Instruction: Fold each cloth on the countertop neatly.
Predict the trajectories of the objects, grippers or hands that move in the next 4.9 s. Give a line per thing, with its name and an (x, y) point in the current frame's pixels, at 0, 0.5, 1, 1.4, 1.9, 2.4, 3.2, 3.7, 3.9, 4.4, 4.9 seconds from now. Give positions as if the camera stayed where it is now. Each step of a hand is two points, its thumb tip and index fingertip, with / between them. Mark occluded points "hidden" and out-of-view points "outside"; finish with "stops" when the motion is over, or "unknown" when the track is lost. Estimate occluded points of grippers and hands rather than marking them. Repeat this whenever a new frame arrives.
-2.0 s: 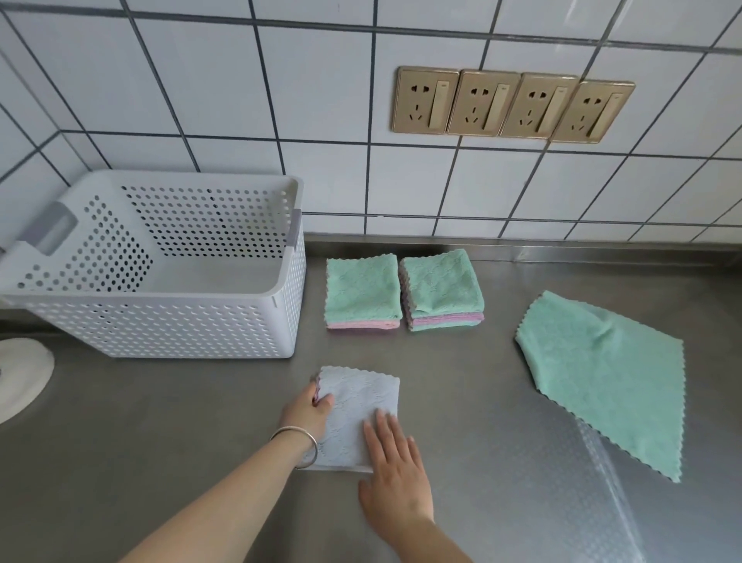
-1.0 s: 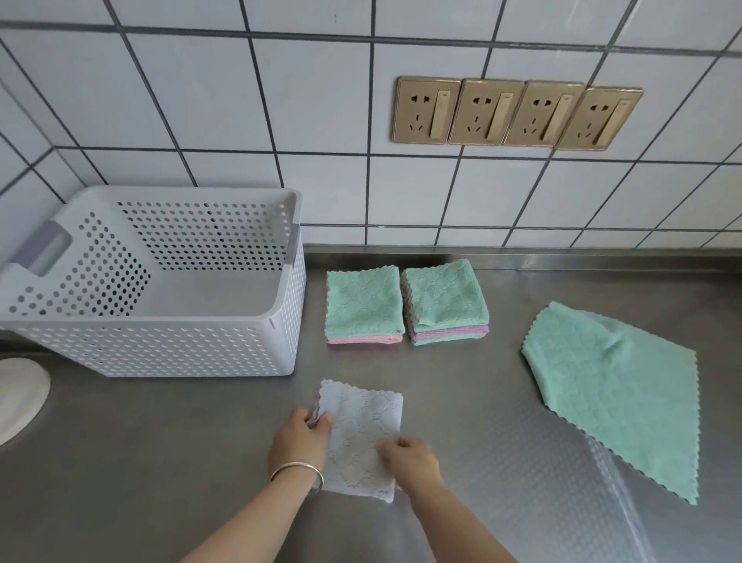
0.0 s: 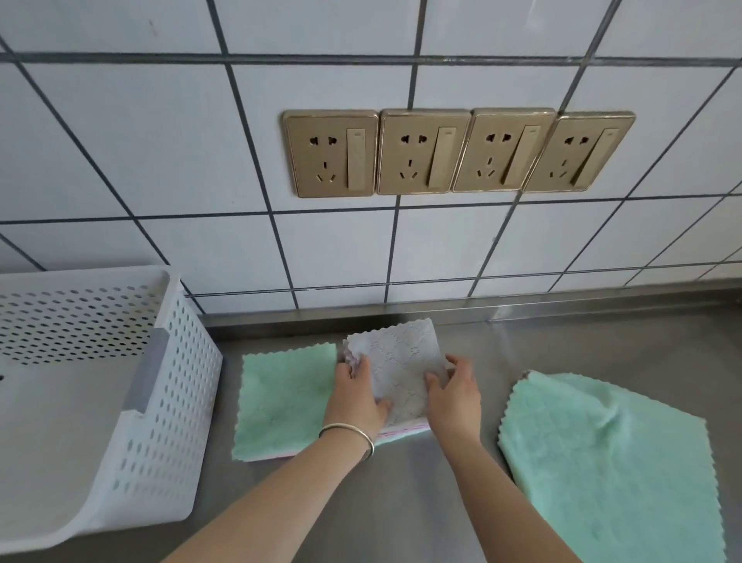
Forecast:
green and pink two-sided cloth: (614, 470) (614, 470) (614, 470) (610, 475) (592, 527) (413, 510) outside outside outside outside outside
left hand: (391, 393)/(366, 347) (387, 400)/(362, 353) (417, 429)/(419, 389) (553, 554)/(547, 505) outside/(526, 546) (267, 490)/(268, 541) outside outside (211, 553)/(218, 555) (223, 530)/(212, 552) outside
right hand: (433, 373)/(447, 358) (402, 372)/(406, 344) (493, 461)/(498, 435) outside outside/(577, 544) (572, 511)/(574, 538) outside (444, 559)/outside (443, 548)/outside (438, 532)/outside outside

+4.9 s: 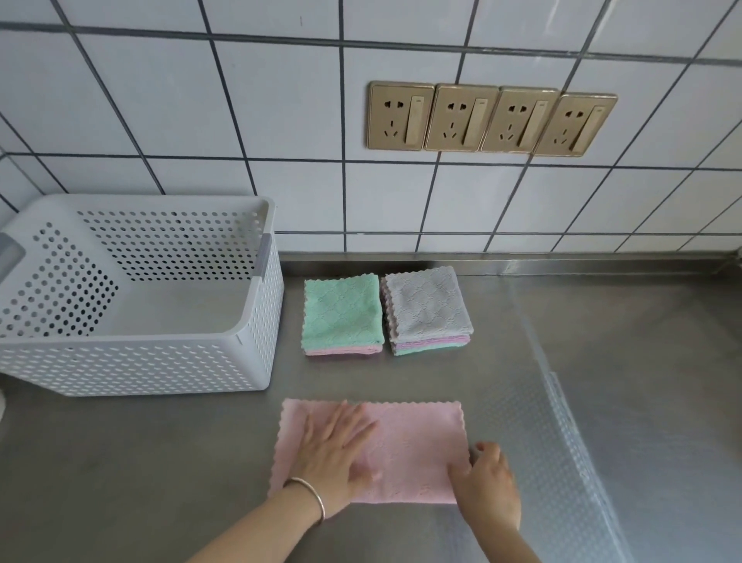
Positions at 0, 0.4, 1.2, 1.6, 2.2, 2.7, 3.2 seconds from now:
green and pink two-sided cloth: (373, 452) (375, 455) (320, 455) (319, 459) (323, 458) (343, 342) (346, 305)
left hand: (380, 469)/(369, 434) (380, 483)/(376, 413) (299, 424)/(303, 401) (292, 438)/(285, 411) (290, 436)/(276, 447) (317, 344)/(302, 317) (337, 319)/(317, 292)
right hand: (459, 461)/(481, 447) (457, 474)/(459, 478) (358, 513)/(351, 438) (356, 514)/(347, 462) (358, 457)/(372, 441) (382, 335)/(385, 341) (378, 304)/(386, 301)

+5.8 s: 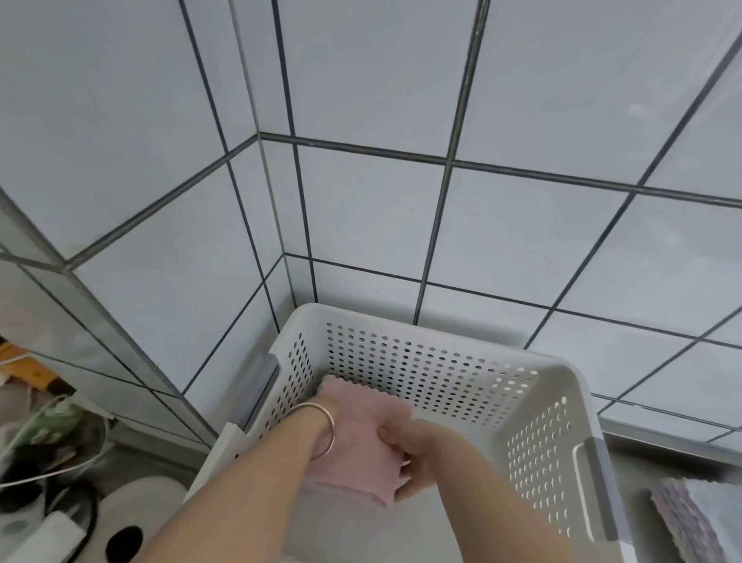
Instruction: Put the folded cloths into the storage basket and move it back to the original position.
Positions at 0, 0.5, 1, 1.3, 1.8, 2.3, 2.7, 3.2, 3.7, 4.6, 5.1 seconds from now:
light gray cloth: (716, 517) (716, 517) (716, 517) (716, 517) (716, 517) (716, 517) (716, 517) (714, 539) outside (449, 445) (442, 455)
green and pink two-sided cloth: (357, 441) (358, 440) (351, 428) (357, 430) (342, 427) stops
stack of folded green and pink cloths: (351, 497) (352, 494) (347, 480) (354, 482) (349, 471) (344, 461) (341, 454) stops
stack of folded green and purple cloths: (682, 522) (682, 522) (682, 522) (682, 522) (682, 522) (682, 522) (682, 522) outside (677, 369) (432, 504) (434, 514)
right hand: (379, 435)/(383, 445) (376, 431)/(381, 447) (371, 411)/(367, 434) (375, 397)/(384, 425) (351, 469)/(364, 407) (493, 364)/(479, 341) outside outside outside (485, 433)/(483, 434) (485, 439)/(486, 443)

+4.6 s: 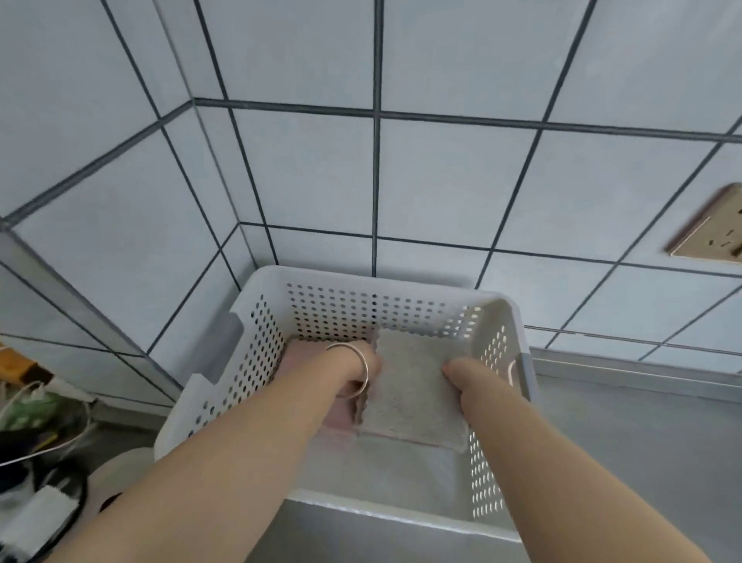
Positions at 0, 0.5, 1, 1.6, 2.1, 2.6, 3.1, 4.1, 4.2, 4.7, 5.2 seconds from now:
light gray cloth: (415, 387) (411, 398) (409, 397) (409, 397) (409, 397) (409, 397) (495, 486) hidden hidden hidden hidden
green and pink two-sided cloth: (311, 371) (311, 371) (311, 371) (311, 371) (311, 371) (311, 371) (374, 431) hidden hidden hidden hidden
stack of folded green and pink cloths: (322, 411) (322, 411) (322, 411) (322, 411) (322, 411) (322, 411) (359, 464) hidden hidden hidden hidden
stack of folded green and purple cloths: (406, 442) (407, 448) (402, 447) (402, 447) (402, 447) (402, 447) (473, 549) hidden hidden hidden hidden
white perforated storage basket: (359, 406) (359, 406) (359, 406) (359, 406) (359, 406) (367, 403) (437, 485) hidden hidden hidden hidden
left hand: (376, 367)/(369, 366) (370, 374)/(369, 368) (387, 424)/(394, 364) (346, 421)/(361, 362) (322, 322)/(320, 288) (247, 347)/(230, 341) (281, 370)/(282, 372) unknown
right hand: (445, 371)/(446, 374) (448, 378)/(451, 383) (405, 411)/(420, 354) (375, 422)/(385, 354) (436, 326)/(441, 298) (515, 387)/(508, 397) outside unknown

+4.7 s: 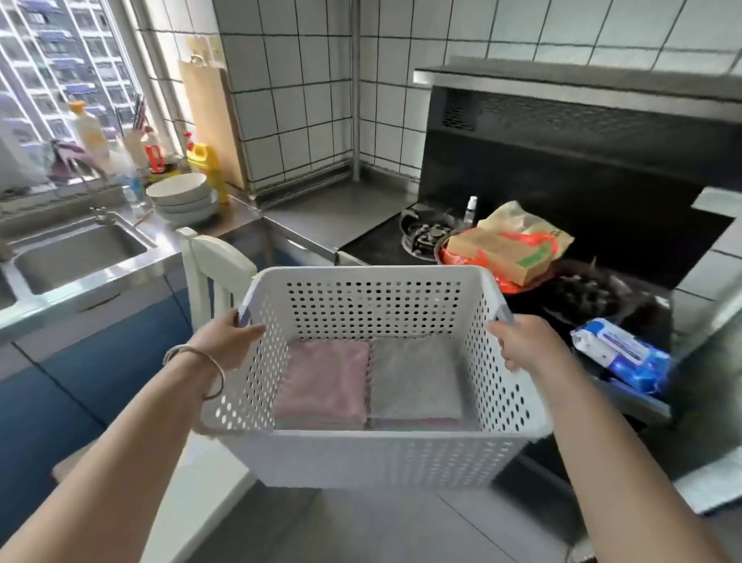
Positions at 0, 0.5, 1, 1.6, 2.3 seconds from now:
light gray cloth: (414, 378) (409, 243) (358, 191) (338, 180) (343, 168)
green and pink two-sided cloth: (325, 380) (350, 243) (315, 198) (309, 197) (321, 182)
stack of folded green and pink cloths: (320, 423) (345, 281) (314, 233) hidden hidden
stack of folded green and purple cloths: (415, 423) (409, 281) (363, 224) (348, 206) (355, 194)
white perforated storage basket: (373, 374) (382, 239) (339, 193) (329, 188) (338, 182)
left hand: (262, 325)/(255, 326) (313, 196)/(308, 206) (285, 161)/(284, 167) (284, 177)/(282, 176) (298, 173)/(291, 171)
right hand: (487, 325)/(494, 338) (468, 203)/(468, 207) (399, 164)/(397, 167) (365, 156)/(363, 162) (379, 153)/(381, 157)

